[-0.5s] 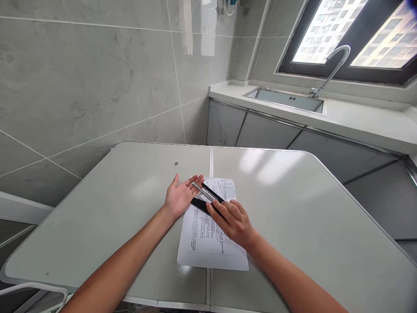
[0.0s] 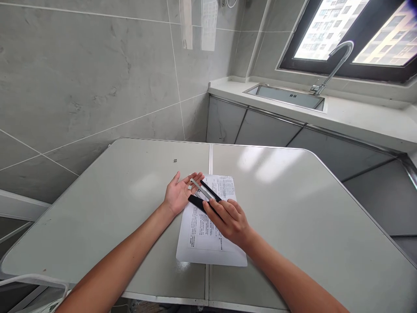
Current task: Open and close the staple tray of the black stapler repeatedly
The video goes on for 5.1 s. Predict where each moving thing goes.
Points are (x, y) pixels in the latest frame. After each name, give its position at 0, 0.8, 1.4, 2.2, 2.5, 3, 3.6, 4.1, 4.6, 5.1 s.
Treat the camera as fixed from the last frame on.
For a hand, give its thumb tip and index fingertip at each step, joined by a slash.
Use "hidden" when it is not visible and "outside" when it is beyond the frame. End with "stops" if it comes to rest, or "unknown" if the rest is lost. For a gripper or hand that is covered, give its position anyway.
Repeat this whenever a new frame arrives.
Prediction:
black stapler with orange button: (205, 197) (211, 207) (209, 206) (210, 206) (210, 206) (210, 206) (210, 206) (210, 206) (210, 205) (214, 199)
small strip of staples: (190, 187) (181, 181) hidden hidden hidden hidden (246, 171) stops
left hand: (183, 171)/(195, 173) (181, 186)/(178, 174) (193, 182)/(191, 177) (204, 200)/(205, 192) (204, 199)/(209, 194) (176, 175)/(176, 170) (173, 170)/(173, 162) (173, 173)/(177, 175) (183, 178)/(185, 174) (195, 190)/(195, 188)
right hand: (213, 211)/(201, 207) (214, 208)/(213, 205) (211, 209)/(203, 200) (205, 212)/(199, 201) (206, 212)/(200, 203) (249, 181)/(248, 177) (251, 180)/(245, 176) (244, 180)/(243, 169) (208, 209)/(207, 196) (213, 202)/(211, 195)

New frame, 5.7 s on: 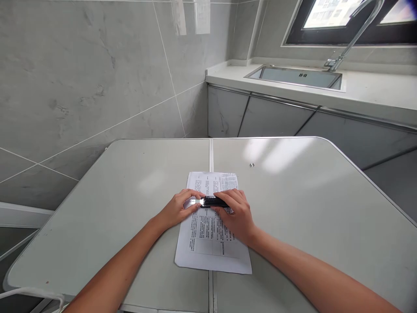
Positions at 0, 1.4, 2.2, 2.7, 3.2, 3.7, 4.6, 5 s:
black stapler with orange button: (212, 202) (216, 203) (210, 211) (253, 190) (244, 190) (237, 186) (237, 187) (254, 179)
left hand: (199, 205)/(202, 201) (188, 202)/(196, 205) (199, 206)/(197, 200) (205, 214)/(209, 194) stops
right hand: (215, 202)/(213, 197) (216, 202)/(215, 197) (212, 210)/(210, 203) (254, 190)/(252, 183) (247, 192)/(238, 181) (247, 186)/(237, 177) (245, 187)/(233, 182) (260, 181)/(254, 168)

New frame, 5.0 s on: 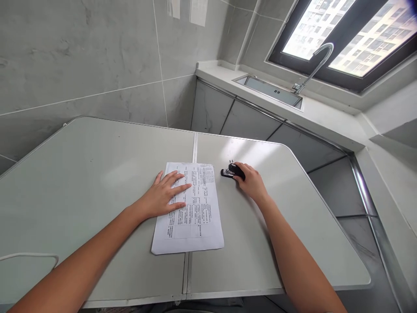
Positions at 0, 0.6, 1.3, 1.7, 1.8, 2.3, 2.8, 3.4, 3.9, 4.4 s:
black stapler with orange button: (234, 172) (187, 202) (228, 207) (150, 232) stops
printed paper sheets: (189, 208) (189, 208) (230, 211) (230, 210) (230, 210) (230, 210) (227, 220) (195, 231) (149, 233) (149, 233)
left hand: (184, 203)/(191, 186) (151, 164)/(156, 168) (153, 163)/(158, 169) (142, 159)/(148, 171) (143, 158)/(147, 170) (146, 159)/(146, 172) (149, 160)/(148, 173) (147, 159)/(147, 172) (125, 152)/(124, 167) (126, 153)/(126, 166)
right hand: (237, 175)/(234, 164) (190, 209)/(183, 200) (231, 213)/(226, 198) (256, 165)/(258, 172) (255, 167)/(256, 172) (252, 165)/(252, 170) (203, 193)/(193, 181) (172, 203)/(163, 188) (132, 202)/(129, 187) (224, 162)/(225, 159)

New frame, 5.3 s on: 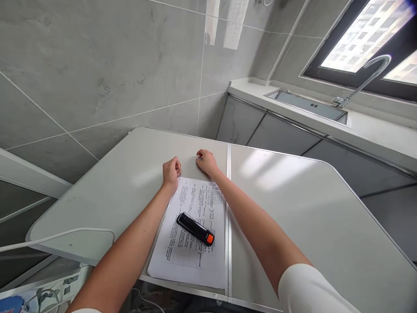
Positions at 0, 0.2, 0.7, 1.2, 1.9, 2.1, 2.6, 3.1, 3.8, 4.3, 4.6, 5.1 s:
black stapler with orange button: (195, 229) (195, 229) (195, 229) (195, 229) (195, 229) (195, 229) (195, 229) (195, 229) (195, 229) (195, 229) (227, 210) (228, 203)
printed paper sheets: (192, 231) (192, 231) (192, 231) (192, 231) (192, 231) (192, 231) (193, 231) (195, 225) (217, 216) (227, 214) stops
left hand: (179, 158)/(177, 169) (179, 158)/(178, 170) (180, 158)/(178, 169) (183, 159)/(182, 170) (187, 161)/(186, 172) (193, 164)/(189, 176) (206, 182)/(204, 183) (206, 177)/(204, 180) (207, 182)/(210, 181) (209, 191)/(211, 193) (213, 203)/(213, 198) (213, 212)/(216, 200)
right hand: (198, 160)/(197, 155) (212, 159)/(212, 158) (281, 183)/(282, 187) (279, 183)/(287, 189) (279, 183)/(286, 190) (279, 182)/(285, 190) (264, 180)/(268, 189) (219, 205)/(230, 211) (240, 198)/(251, 206) (246, 194)/(256, 203) (226, 217)/(229, 205) (234, 206)/(228, 199)

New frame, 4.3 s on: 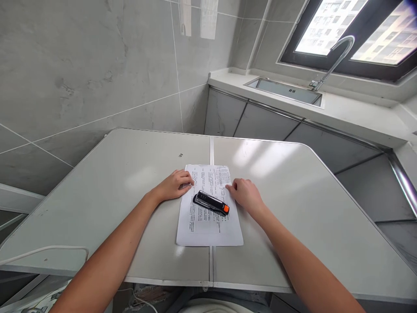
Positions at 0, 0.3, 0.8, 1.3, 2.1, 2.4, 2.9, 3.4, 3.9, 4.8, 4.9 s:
black stapler with orange button: (211, 203) (210, 200) (213, 193) (214, 194) (211, 194) (220, 187) (214, 186) (218, 190) (208, 204) stops
left hand: (191, 186)/(194, 187) (195, 197)/(195, 192) (195, 205)/(198, 194) (198, 202)/(196, 196) (197, 203)/(195, 195) (184, 166)/(185, 169) (192, 174)/(198, 171) (184, 168)/(185, 167) (195, 175)/(192, 169) (179, 165)/(180, 166) (176, 165)/(178, 166)
right hand: (229, 184)/(238, 191) (207, 208)/(210, 196) (215, 197)/(209, 191) (230, 189)/(228, 197) (212, 202)/(208, 192) (223, 189)/(218, 183) (217, 193)/(206, 193) (222, 191)/(216, 187) (208, 196)/(208, 190) (232, 159)/(232, 160) (239, 158)/(239, 160)

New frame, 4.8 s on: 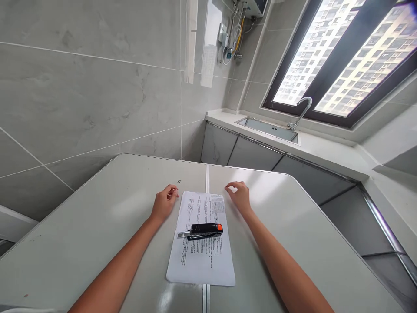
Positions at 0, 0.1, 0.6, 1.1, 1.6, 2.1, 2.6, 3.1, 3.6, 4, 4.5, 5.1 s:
black stapler with orange button: (205, 231) (205, 231) (205, 231) (205, 231) (203, 231) (212, 221) (210, 220) (211, 220) (216, 225) (226, 211) (236, 221) (239, 219)
left hand: (179, 192)/(179, 193) (176, 192)/(177, 192) (183, 188)/(185, 188) (178, 192)/(178, 190) (190, 202)/(190, 199) (191, 204)/(193, 201) (198, 215)/(204, 216) (199, 220)/(204, 221) (199, 221)/(200, 224) (202, 215)/(204, 213) (207, 229)/(212, 214) (206, 228)/(210, 216)
right hand: (227, 188)/(226, 189) (232, 187)/(233, 189) (234, 188)/(233, 188) (238, 186)/(237, 188) (210, 231)/(208, 220) (216, 223)/(214, 212) (214, 224)/(211, 215) (215, 224)/(212, 214) (219, 227)/(216, 217) (228, 213)/(227, 204) (238, 221)/(234, 216) (241, 219)/(231, 211)

